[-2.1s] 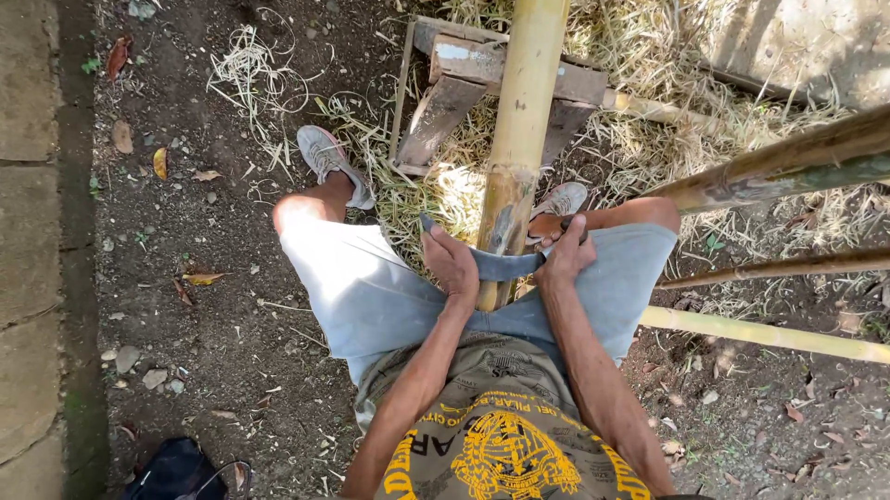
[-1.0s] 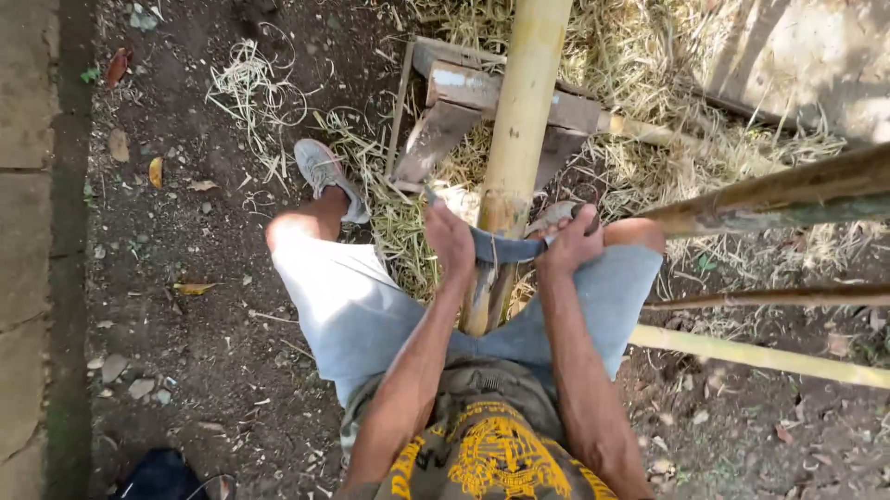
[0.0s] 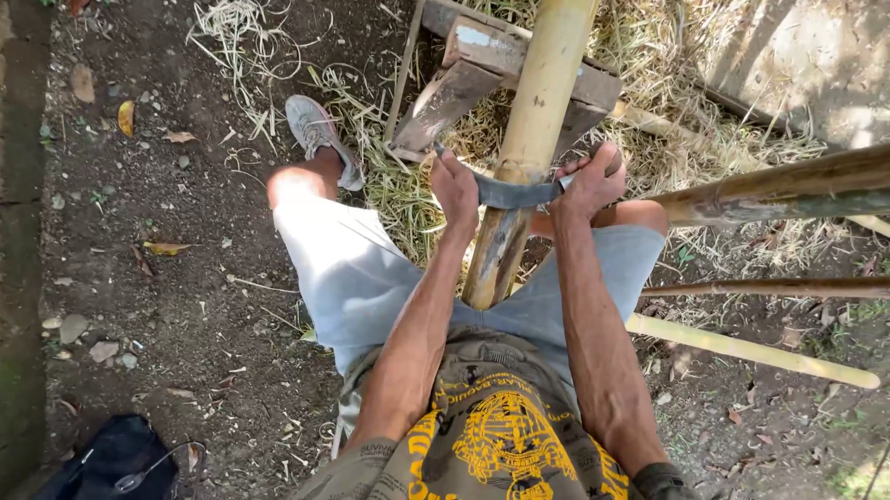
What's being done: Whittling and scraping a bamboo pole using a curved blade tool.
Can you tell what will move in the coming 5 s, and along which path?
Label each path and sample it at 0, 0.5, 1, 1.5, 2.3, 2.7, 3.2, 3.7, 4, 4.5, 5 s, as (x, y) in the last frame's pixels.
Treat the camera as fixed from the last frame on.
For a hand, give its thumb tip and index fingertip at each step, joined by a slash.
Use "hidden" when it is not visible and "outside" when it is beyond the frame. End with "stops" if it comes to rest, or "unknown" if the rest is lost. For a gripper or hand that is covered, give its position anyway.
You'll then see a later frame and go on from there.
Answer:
curved sickle blade: (517, 197) (519, 234) (520, 224) (514, 229) (521, 192) (527, 177) (524, 184) (527, 170) (532, 153) (536, 179) (532, 196)
left hand: (448, 154)/(462, 168) (451, 189)/(464, 205) (450, 172)/(463, 188) (456, 177)/(466, 192) (496, 194)/(487, 188) (498, 177)/(480, 179) (495, 193)/(482, 196) (497, 174)/(483, 174) (502, 158)/(489, 160) (508, 183)/(492, 175) (503, 199)/(483, 203)
right hand: (613, 144)/(599, 153) (611, 187)/(598, 198) (601, 188)/(626, 178) (532, 246)/(552, 221) (536, 205)/(552, 202) (541, 192)/(563, 198) (541, 201)/(563, 204) (544, 193)/(561, 189) (545, 184)/(565, 184) (551, 181)/(569, 191) (545, 204)/(565, 205)

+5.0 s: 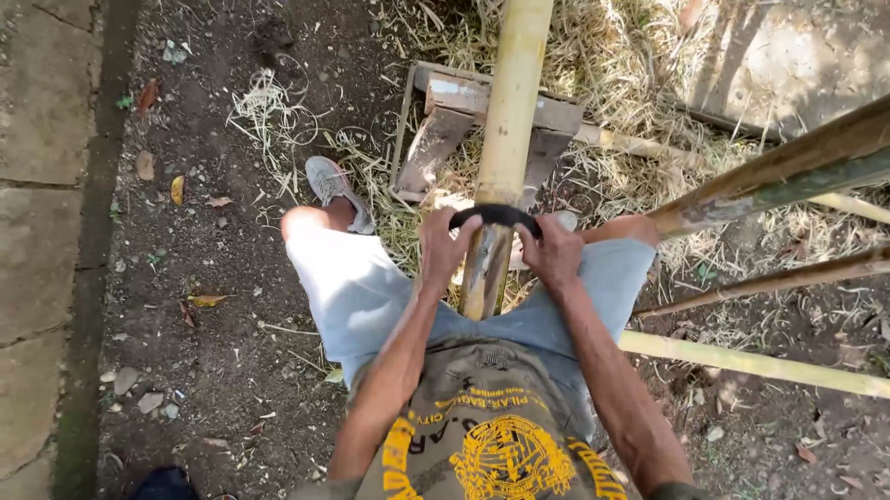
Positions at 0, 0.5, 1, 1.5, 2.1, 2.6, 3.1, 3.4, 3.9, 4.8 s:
curved sickle blade: (505, 215) (505, 234) (507, 243) (507, 212) (501, 242) (500, 242) (499, 249) (503, 190) (511, 178) (508, 175)
left hand: (479, 220)/(463, 227) (481, 235)/(464, 240) (481, 238)/(463, 236) (474, 218)/(463, 215) (472, 246)/(459, 250) (472, 249)/(464, 257) (468, 262)/(453, 259) (474, 201)/(469, 207) (484, 184)/(474, 189) (482, 179)/(469, 181)
right hand: (518, 221)/(537, 220) (517, 237)/(532, 231) (520, 240)/(533, 236) (521, 227)/(534, 221) (510, 244)/(529, 237) (508, 243)/(529, 239) (504, 258)/(524, 251) (511, 200)/(540, 203) (519, 191)/(545, 199) (518, 189)/(541, 196)

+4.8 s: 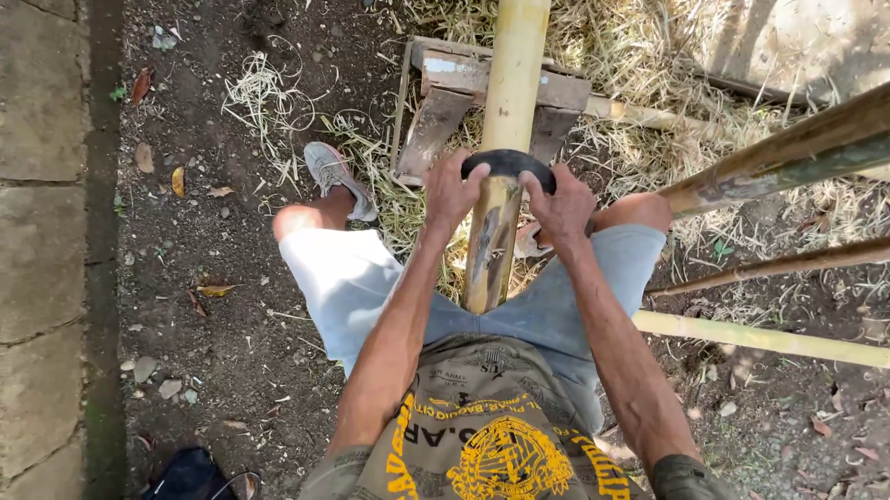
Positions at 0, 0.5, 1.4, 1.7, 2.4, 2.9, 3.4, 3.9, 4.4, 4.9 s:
curved sickle blade: (513, 162) (505, 204) (508, 122) (511, 96) (518, 118) (495, 183) (497, 194) (498, 199) (497, 219) (507, 197)
left hand: (486, 168)/(472, 169) (467, 201)/(453, 207) (510, 272)/(474, 233) (510, 273)/(479, 230) (514, 280)/(477, 275) (511, 279)/(473, 269) (451, 195)/(453, 193) (456, 166)/(457, 164) (446, 187)/(452, 198) (424, 152)/(446, 173)
right hand: (523, 178)/(549, 184) (533, 244)/(541, 248) (544, 165)/(546, 181) (548, 169)/(550, 176) (548, 166)/(565, 174) (529, 210)/(539, 206) (544, 211)/(553, 197) (555, 208)/(544, 183) (577, 168)/(568, 177) (591, 152)/(579, 163)

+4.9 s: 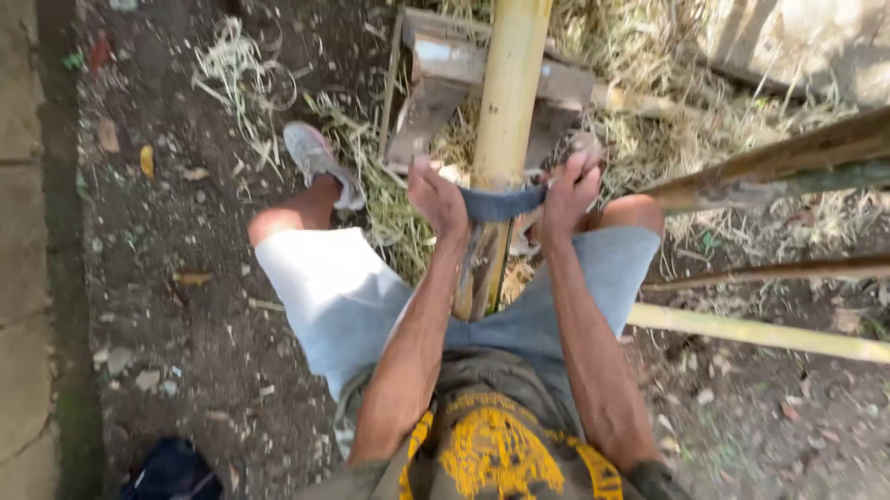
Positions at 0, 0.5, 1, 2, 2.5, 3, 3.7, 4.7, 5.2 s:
curved sickle blade: (502, 206) (508, 192) (515, 157) (516, 173) (515, 169) (513, 199) (510, 192) (505, 171) (510, 169)
left hand: (415, 159)/(437, 179) (436, 157)/(435, 169) (486, 145)/(474, 141) (488, 164)/(478, 165) (486, 163)/(479, 171) (487, 199)/(476, 196) (478, 189)/(472, 188) (468, 176)/(466, 183) (474, 170)/(465, 175)
right hand: (589, 160)/(576, 170) (536, 216)/(532, 200) (528, 165)/(545, 176) (526, 185)/(544, 196) (523, 185)/(539, 197) (523, 218)/(542, 222) (528, 201)/(541, 179) (518, 187)/(533, 167) (521, 188)/(541, 195)

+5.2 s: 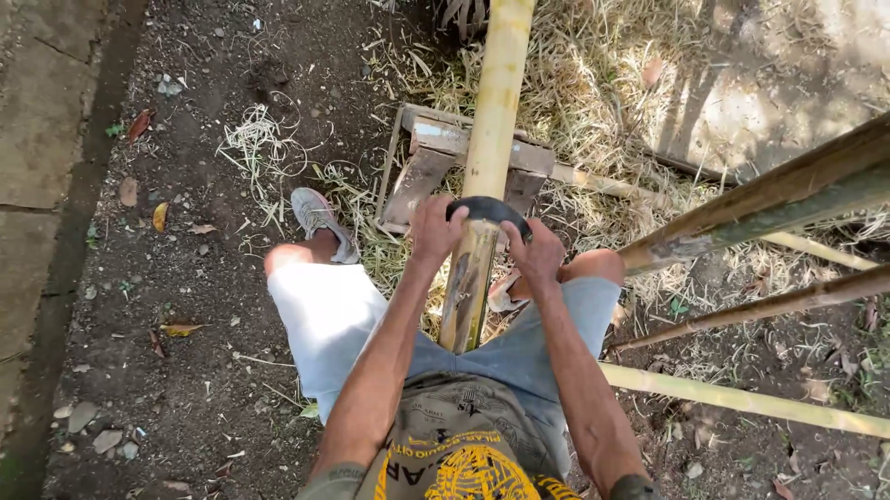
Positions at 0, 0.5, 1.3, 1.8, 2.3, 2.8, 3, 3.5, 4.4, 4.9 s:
curved sickle blade: (495, 210) (500, 202) (499, 231) (498, 197) (506, 194) (472, 264) (479, 229) (473, 268) (476, 229) (470, 244)
left hand: (463, 210)/(456, 214) (472, 200)/(460, 201) (467, 230)/(458, 235) (463, 201)/(457, 205) (436, 214)/(428, 201) (492, 324)/(453, 290) stops
right hand: (505, 227)/(524, 234) (509, 220)/(527, 230) (510, 241)/(531, 248) (513, 213)/(533, 215) (532, 238)/(537, 227) (529, 255)/(521, 245) (543, 230)/(536, 218) (513, 271)/(529, 247) (514, 249)/(529, 230) (500, 255)/(522, 239)

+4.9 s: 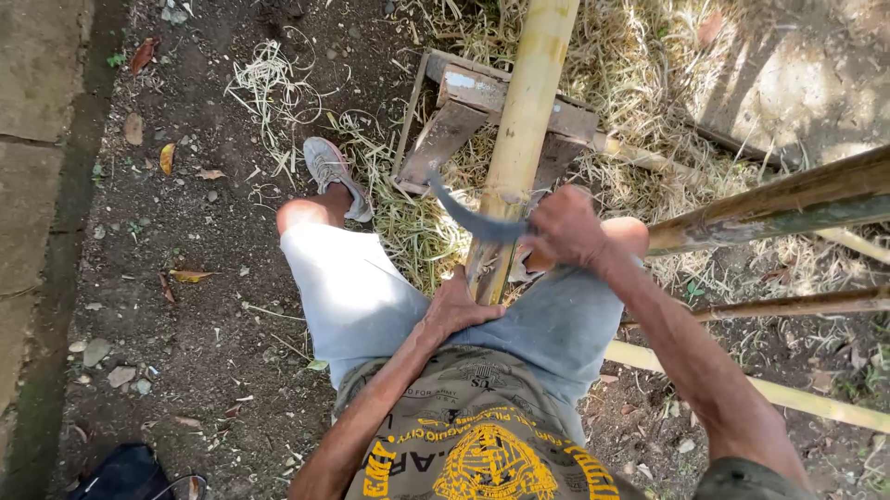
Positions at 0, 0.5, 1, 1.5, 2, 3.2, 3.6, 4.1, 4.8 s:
curved sickle blade: (488, 231) (475, 262) (498, 213) (486, 235) (473, 267) (500, 223) (497, 210) (539, 150) (528, 162)
right hand: (519, 245)/(543, 230) (516, 263)/(537, 243) (534, 245)/(556, 222) (521, 247)/(544, 229) (514, 267)/(531, 246) (532, 240)/(543, 215) (534, 239)/(558, 220) (562, 184)/(597, 181) (551, 183)/(581, 180)

